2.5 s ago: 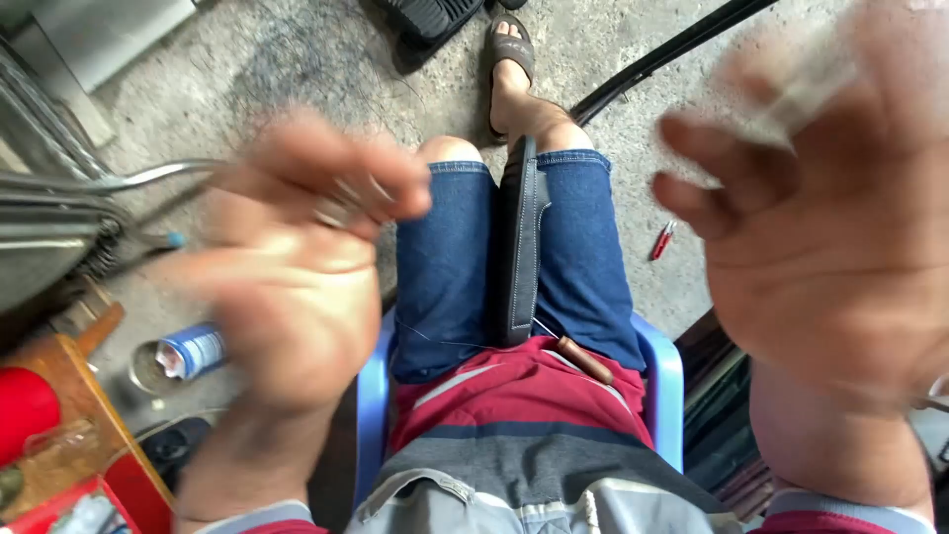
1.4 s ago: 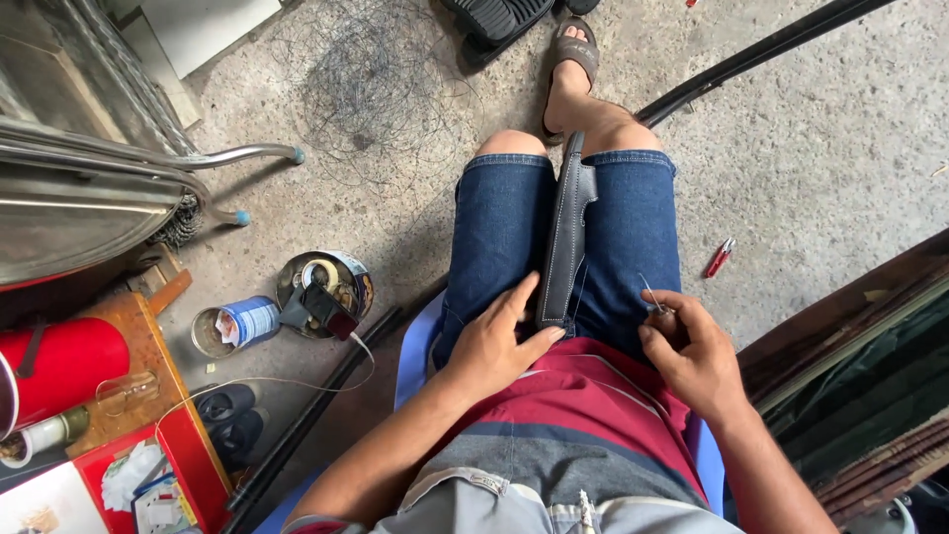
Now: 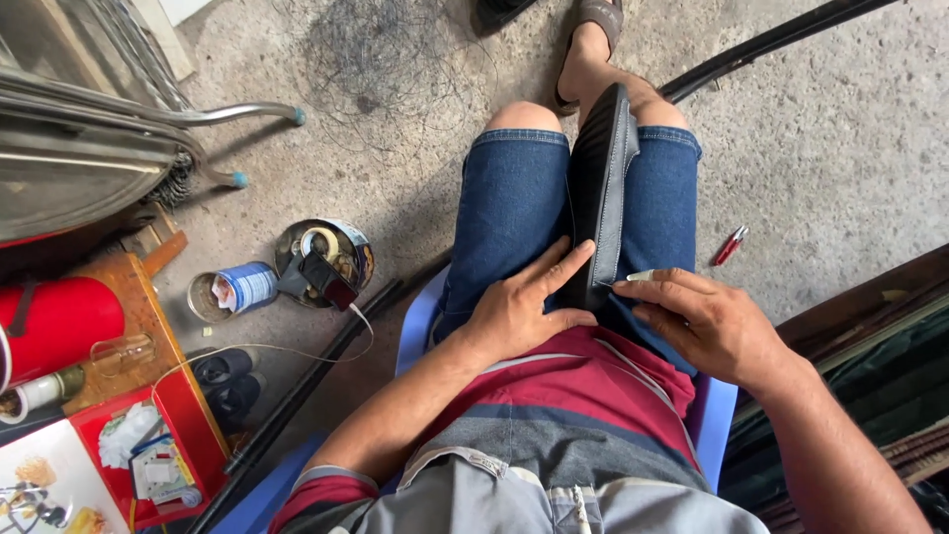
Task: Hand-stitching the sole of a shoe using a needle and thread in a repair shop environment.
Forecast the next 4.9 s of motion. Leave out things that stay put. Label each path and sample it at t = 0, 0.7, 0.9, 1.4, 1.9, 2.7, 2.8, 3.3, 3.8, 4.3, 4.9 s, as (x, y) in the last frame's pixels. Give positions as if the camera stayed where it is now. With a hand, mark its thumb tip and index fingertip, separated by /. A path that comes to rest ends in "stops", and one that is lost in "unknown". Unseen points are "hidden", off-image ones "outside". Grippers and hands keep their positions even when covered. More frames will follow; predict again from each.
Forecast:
wooden-handled stitching awl: (641, 301) (648, 300) (642, 301) (636, 299) (634, 297) (665, 325) (667, 332) (675, 360) (682, 383) (653, 316) (642, 294)
right hand: (641, 316)/(618, 289) (642, 317)/(625, 286) (644, 317)/(617, 286) (642, 316)/(613, 283) (632, 318)/(614, 282) (641, 330)/(627, 305) (672, 330)/(667, 308) (680, 361)/(688, 339) (662, 385)/(677, 357) (673, 334)/(646, 306) (647, 314)/(620, 284)

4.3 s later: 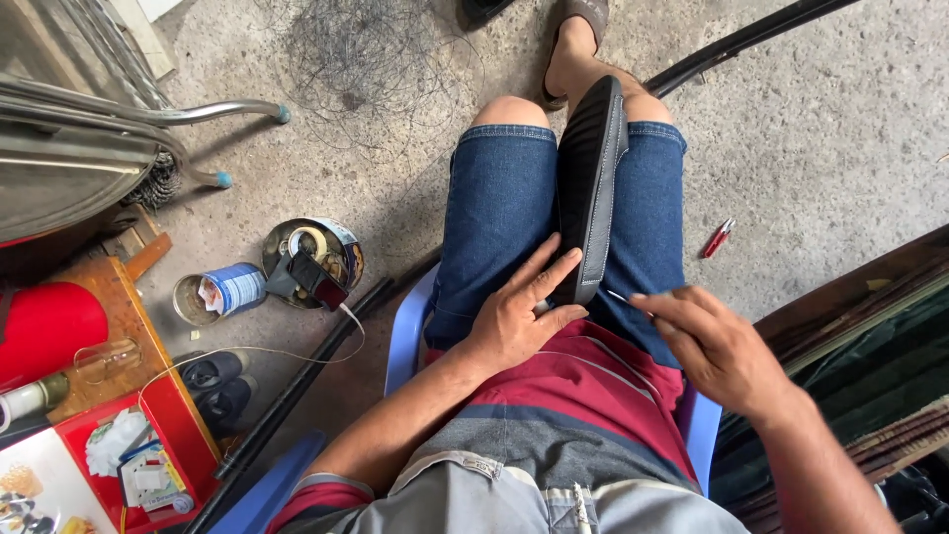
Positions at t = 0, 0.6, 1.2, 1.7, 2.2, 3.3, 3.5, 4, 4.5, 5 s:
wooden-handled stitching awl: (644, 310) (629, 292) (639, 302) (629, 298) (628, 295) (639, 287) (637, 287) (583, 306) (605, 273) (635, 288)
thin stitching thread: hidden hidden hidden hidden hidden hidden hidden (552, 306) (544, 296) (554, 265)
left hand: (580, 315)/(574, 254) (583, 311)/(578, 252) (586, 308)/(585, 249) (584, 312)/(580, 252) (586, 308)/(585, 249) (597, 305)/(592, 245) (592, 307)/(589, 244) (536, 306)/(543, 298) (544, 314)/(549, 301) (559, 253)/(558, 224)
right hand: (663, 326)/(636, 299) (637, 307)/(610, 278) (626, 317)/(614, 286) (637, 309)/(605, 278) (639, 300)/(606, 283) (620, 290)/(619, 272) (620, 293)/(627, 268) (568, 331)/(552, 272) (607, 273)/(591, 242) (626, 315)/(632, 282)

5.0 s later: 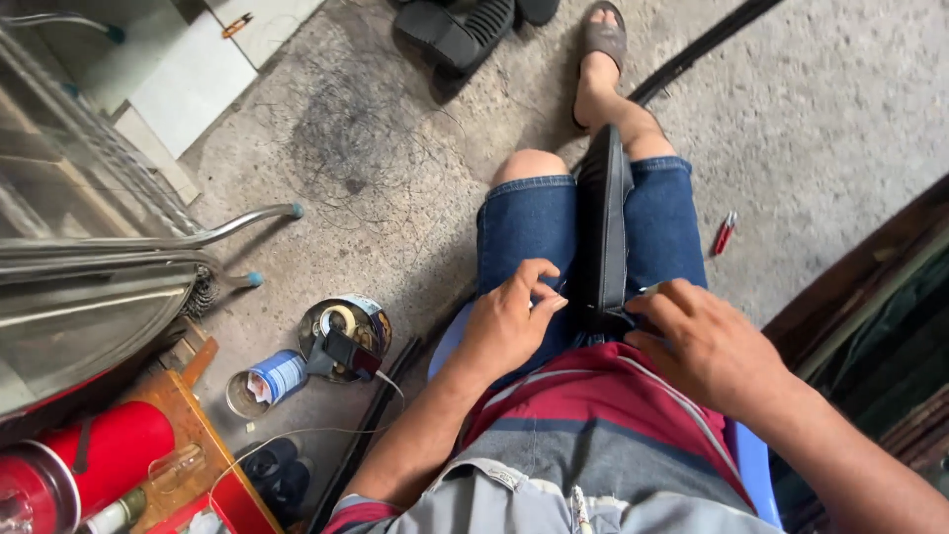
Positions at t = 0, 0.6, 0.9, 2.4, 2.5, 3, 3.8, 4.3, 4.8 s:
black sandal with stitched edge: (602, 230) (602, 237) (599, 239) (599, 228) (599, 228) (599, 228) (594, 211) (595, 230) (585, 225)
wooden-handled stitching awl: (638, 316) (622, 328) hidden (803, 296) (802, 293) (795, 270) (768, 349) (672, 304) (652, 317)
thin stitching thread: (569, 301) (580, 313) hidden (500, 327) (482, 338) (640, 309) stops
left hand: (559, 299)/(552, 274) (582, 343)/(606, 300) (571, 341)/(624, 295) (104, 384)/(99, 389) outside (348, 305)/(365, 255) (704, 302)/(713, 284) (641, 308)/(650, 291) (613, 314)/(623, 300)
right hand: (635, 343)/(633, 311) (630, 339)/(618, 307) (637, 344)/(630, 320) (756, 296)/(757, 281) (743, 286)/(746, 275) (763, 289)/(765, 274) (731, 370)/(726, 362) (649, 317)/(658, 262) (624, 321)/(632, 274)

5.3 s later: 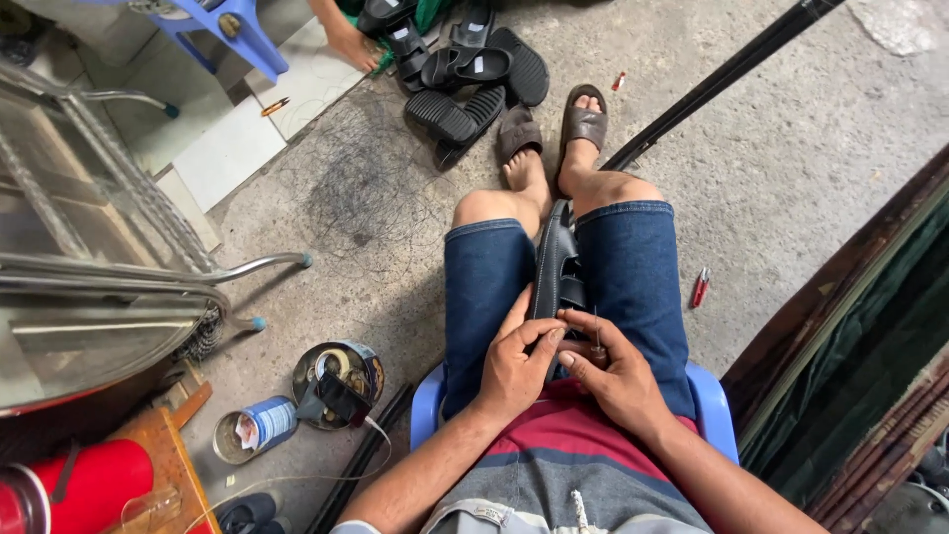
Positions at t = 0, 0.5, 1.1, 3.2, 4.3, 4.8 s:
black sandal with stitched edge: (553, 282) (550, 288) (547, 284) (550, 253) stops
smartphone with charging cable: (342, 400) (342, 400) (342, 400) (356, 378) (341, 382) (348, 385)
left hand: (558, 330)/(564, 323) (550, 344)/(559, 334) (556, 330)/(562, 319) (399, 391)/(397, 389) (359, 375)/(335, 406) (374, 388)/(347, 405)

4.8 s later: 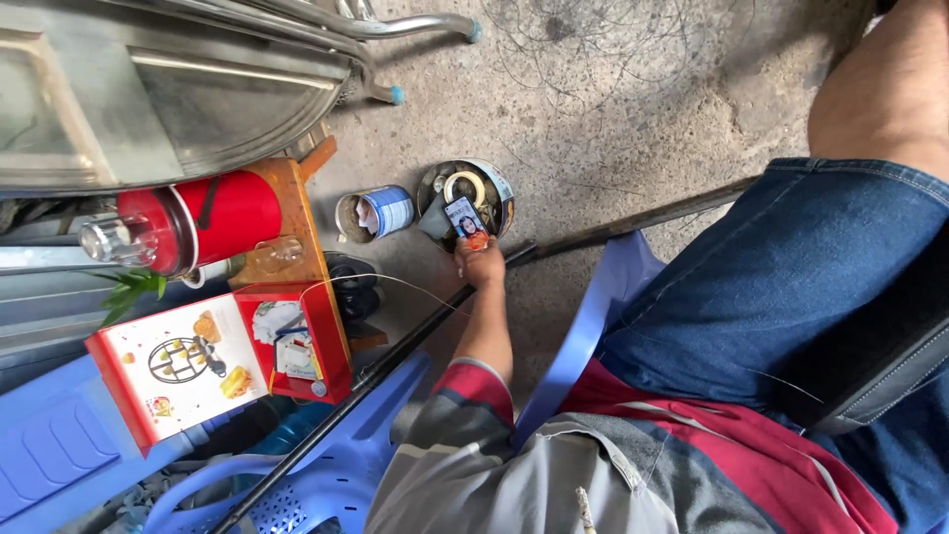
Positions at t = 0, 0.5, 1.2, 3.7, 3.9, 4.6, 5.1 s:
black sandal with stitched edge: (897, 338) (897, 338) (897, 338) outside stops
wooden-handled stitching awl: hidden hidden outside hidden (934, 456) (914, 451) (915, 453)
thin stitching thread: (789, 386) hidden hidden hidden (872, 426) (852, 414) (852, 414)
smartphone with charging cable: (469, 224) (476, 229) (489, 239) stops
left hand: (494, 238)/(460, 238) (608, 296)/(617, 284) outside (818, 432)/(901, 361) (815, 431)/(898, 368) stops

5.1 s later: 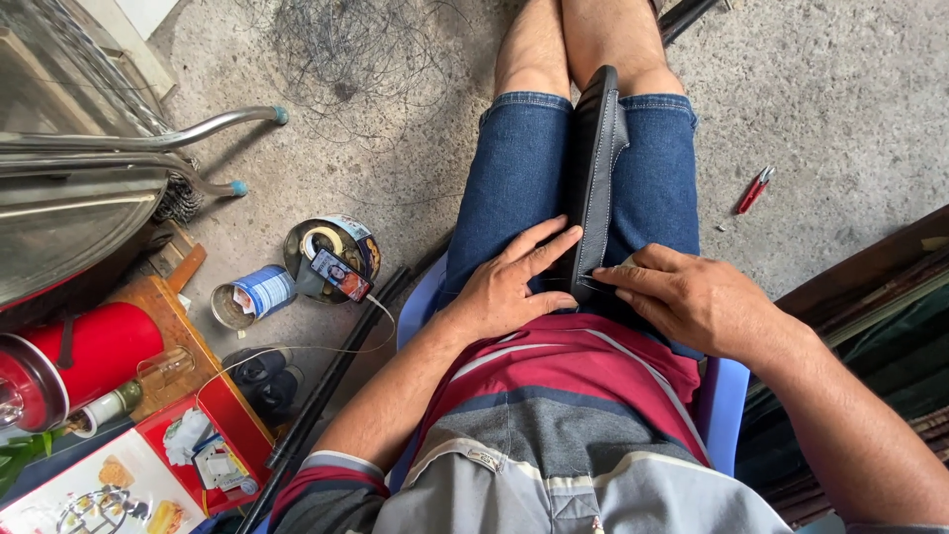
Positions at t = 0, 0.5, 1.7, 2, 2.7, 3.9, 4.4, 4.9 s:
wooden-handled stitching awl: (620, 288) (619, 287) (618, 291) (621, 288) (628, 282) (598, 280) stops
left hand: (569, 305)/(575, 231) (573, 304)/(579, 229) (576, 304)/(582, 229) (582, 300)/(588, 228) (581, 300)/(584, 228) (551, 281)/(547, 252) (546, 286)/(543, 266) (544, 290)/(578, 265)
right hand: (628, 298)/(594, 272) (622, 289)/(595, 273) (630, 298)/(601, 280) (624, 298)/(603, 279) (617, 279)/(609, 274) (605, 293)/(594, 266) (604, 290)/(592, 258) (609, 296)/(594, 249)

